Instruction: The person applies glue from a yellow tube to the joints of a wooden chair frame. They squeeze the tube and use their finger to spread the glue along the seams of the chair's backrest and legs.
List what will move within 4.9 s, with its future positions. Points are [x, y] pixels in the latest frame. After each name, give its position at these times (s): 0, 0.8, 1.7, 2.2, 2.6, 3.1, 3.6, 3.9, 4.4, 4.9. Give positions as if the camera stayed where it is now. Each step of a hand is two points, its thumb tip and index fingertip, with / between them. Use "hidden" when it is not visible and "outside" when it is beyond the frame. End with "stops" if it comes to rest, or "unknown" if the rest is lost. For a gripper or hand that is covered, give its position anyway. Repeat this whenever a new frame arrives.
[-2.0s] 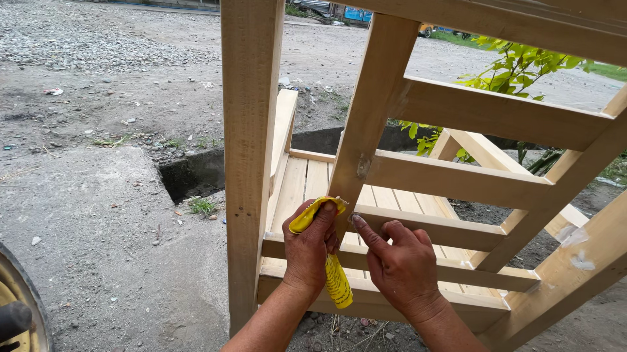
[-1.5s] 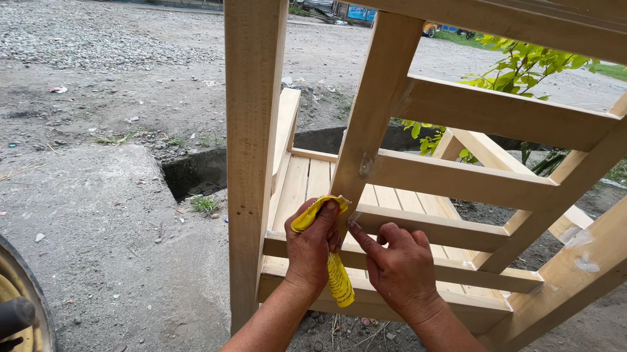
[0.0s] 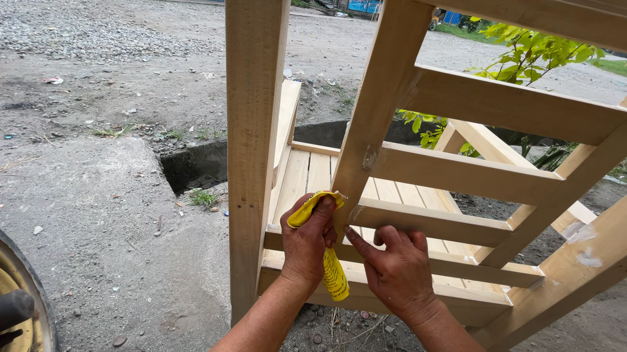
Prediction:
yellow wood glue tube: [322, 241] [322, 241] [315, 246] [312, 251] [310, 255] [304, 254] [302, 254] [297, 256] stops
left hand: [329, 195]/[338, 203] [328, 198]/[335, 206] [321, 204]/[328, 212] [318, 207]/[325, 216] [318, 211]/[325, 219] [311, 211]/[318, 217] [308, 212]/[316, 218] stops
right hand: [369, 254]/[348, 228] [372, 255]/[353, 234] [352, 276]/[338, 241] [350, 274]/[345, 237] [354, 279]/[336, 243] [350, 276]/[331, 241] [345, 273]/[322, 244] [342, 272]/[314, 245] [344, 273]/[318, 245] [339, 273]/[325, 238]

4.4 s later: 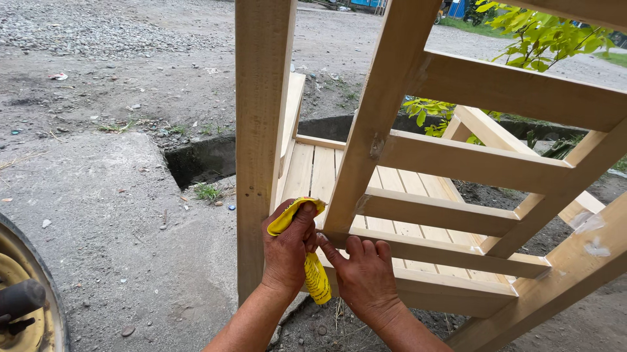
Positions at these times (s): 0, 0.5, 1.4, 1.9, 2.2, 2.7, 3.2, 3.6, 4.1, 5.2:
right hand: [349, 263]/[323, 235] [344, 264]/[330, 228] [381, 236]/[366, 190] [373, 236]/[351, 211] [379, 236]/[364, 208] [362, 258]/[341, 227] [344, 262]/[330, 228] [348, 262]/[326, 226] [351, 258]/[326, 226] [349, 256]/[334, 224]

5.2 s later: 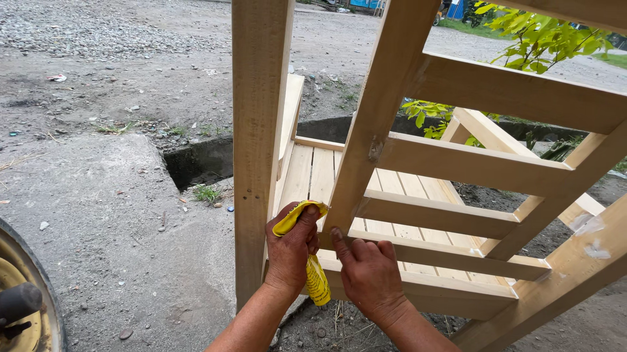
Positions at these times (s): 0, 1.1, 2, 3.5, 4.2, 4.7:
yellow wood glue tube: [306, 248] [306, 248] [305, 250] [291, 252] [297, 270] [297, 271]
left hand: [314, 206]/[321, 213] [316, 206]/[323, 213] [317, 208]/[323, 218] [304, 221]/[309, 221] [310, 232]/[313, 231] [310, 234]/[312, 234]
right hand: [348, 259]/[332, 227] [371, 237]/[349, 209] [344, 260]/[323, 231] [309, 258]/[302, 236] [335, 243]/[325, 227] [336, 242]/[329, 236]

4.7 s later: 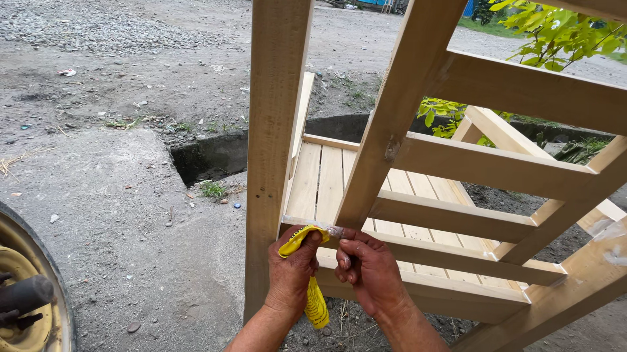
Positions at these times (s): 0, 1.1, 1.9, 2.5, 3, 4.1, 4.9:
yellow wood glue tube: [306, 270] [295, 278] [298, 273] [309, 272] [310, 272] [316, 266] [336, 274]
left hand: [319, 233]/[322, 233] [307, 243]/[313, 244] [307, 238]/[314, 240] [323, 234]/[329, 238] [324, 236]/[329, 239] [328, 231]/[334, 233] [349, 249]/[353, 243]
right hand: [346, 242]/[338, 236] [343, 255]/[333, 222] [342, 247]/[340, 227] [367, 212]/[402, 154] [363, 216]/[404, 157] [365, 219]/[409, 166] [328, 302]/[326, 268]

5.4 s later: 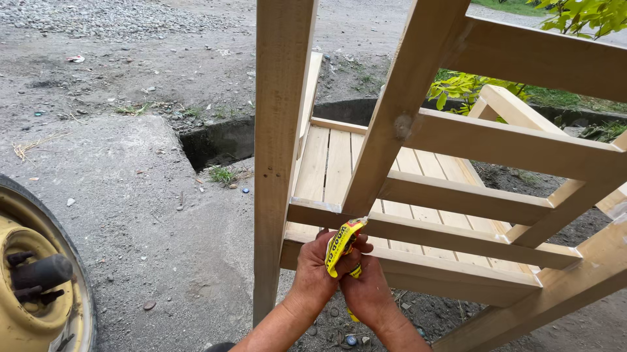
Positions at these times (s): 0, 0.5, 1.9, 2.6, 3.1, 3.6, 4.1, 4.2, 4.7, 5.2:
yellow wood glue tube: [344, 258] [351, 250] [397, 255] [408, 251] [443, 253] [446, 255] [443, 255] [442, 255] [438, 256] [436, 257]
left hand: [360, 253]/[363, 239] [362, 243]/[356, 215] [422, 224]/[421, 229] [439, 227]/[440, 230] [487, 233]/[484, 233] [491, 235]/[489, 235] [488, 236]/[485, 235] [487, 236]/[484, 234] [481, 236]/[480, 234] [481, 237]/[477, 237]
right hand: [337, 267]/[329, 262] [342, 256]/[333, 248] [440, 238]/[433, 221] [460, 239]/[456, 226] [544, 244]/[557, 221] [537, 255]/[542, 214] [541, 256]/[536, 220] [541, 257]/[540, 220] [531, 257]/[536, 219] [523, 261]/[533, 225]

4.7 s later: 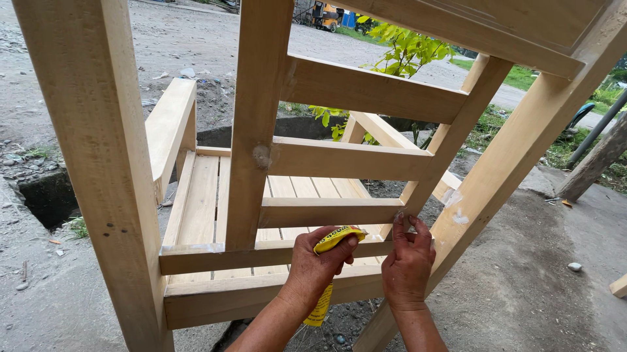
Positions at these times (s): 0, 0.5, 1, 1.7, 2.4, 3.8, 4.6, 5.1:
yellow wood glue tube: [326, 268] [324, 270] [325, 272] [319, 270] [320, 273] [323, 273] [338, 273] [337, 272]
right hand: [400, 248]/[397, 215] [396, 253]/[396, 220] [395, 247]/[401, 206] [394, 256]/[402, 221] [396, 256]/[397, 217] [402, 252]/[394, 226] [385, 250]/[382, 236] [388, 245]/[389, 233]

